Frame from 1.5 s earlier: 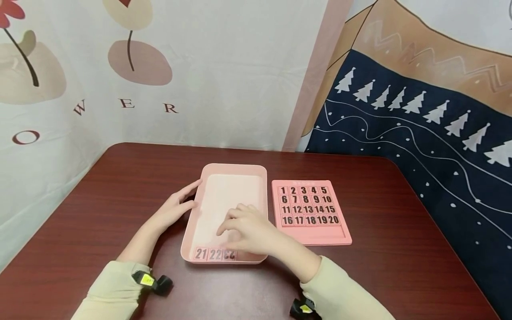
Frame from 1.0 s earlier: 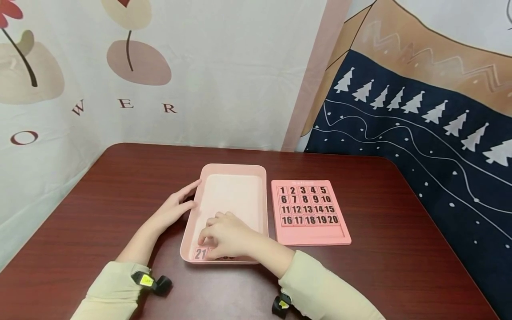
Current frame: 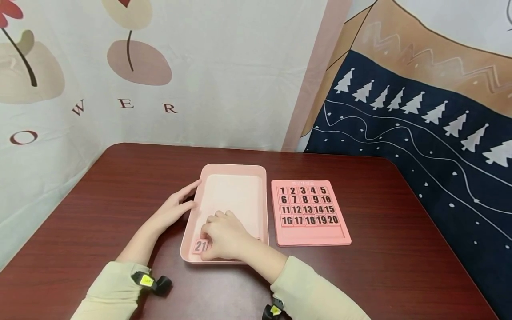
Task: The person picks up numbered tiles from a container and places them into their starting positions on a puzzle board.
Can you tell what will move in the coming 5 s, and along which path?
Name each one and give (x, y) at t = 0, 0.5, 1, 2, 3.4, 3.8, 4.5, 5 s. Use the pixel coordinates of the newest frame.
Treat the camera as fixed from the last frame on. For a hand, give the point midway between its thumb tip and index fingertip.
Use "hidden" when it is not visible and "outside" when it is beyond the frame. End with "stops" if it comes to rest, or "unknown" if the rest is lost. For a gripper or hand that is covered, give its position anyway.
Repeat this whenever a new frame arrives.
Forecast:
pink number 21 tile: (201, 246) (201, 245) (209, 235) (283, 225) (289, 233) stops
right hand: (197, 250) (197, 248) (205, 238) (276, 228) (281, 232) (260, 224) (211, 249) (208, 253)

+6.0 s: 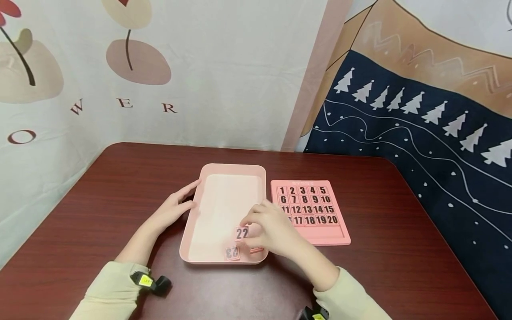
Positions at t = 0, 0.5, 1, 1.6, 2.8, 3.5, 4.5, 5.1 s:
pink number 22 tile: (242, 233) (283, 230) (305, 232) stops
pink number 23 tile: (232, 253) (232, 253) (232, 253) (232, 253) (232, 252) (233, 253) (281, 222) (314, 225)
right hand: (234, 236) (275, 231) (297, 234) (293, 233) (225, 252) (226, 254) (276, 227) (308, 231)

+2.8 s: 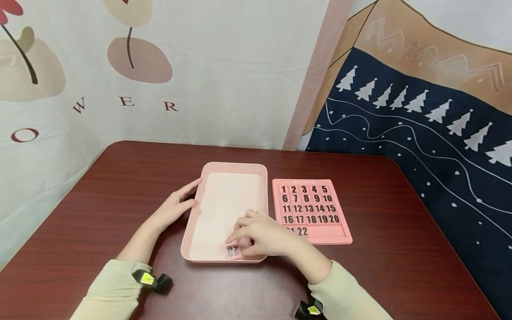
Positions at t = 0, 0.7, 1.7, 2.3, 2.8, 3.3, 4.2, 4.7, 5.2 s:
pink number 23 tile: (233, 251) (234, 252) (283, 221) (315, 224) (317, 230) stops
right hand: (226, 251) (227, 253) (278, 226) (309, 230) (310, 238) (310, 236) (257, 232) (243, 245) (245, 249)

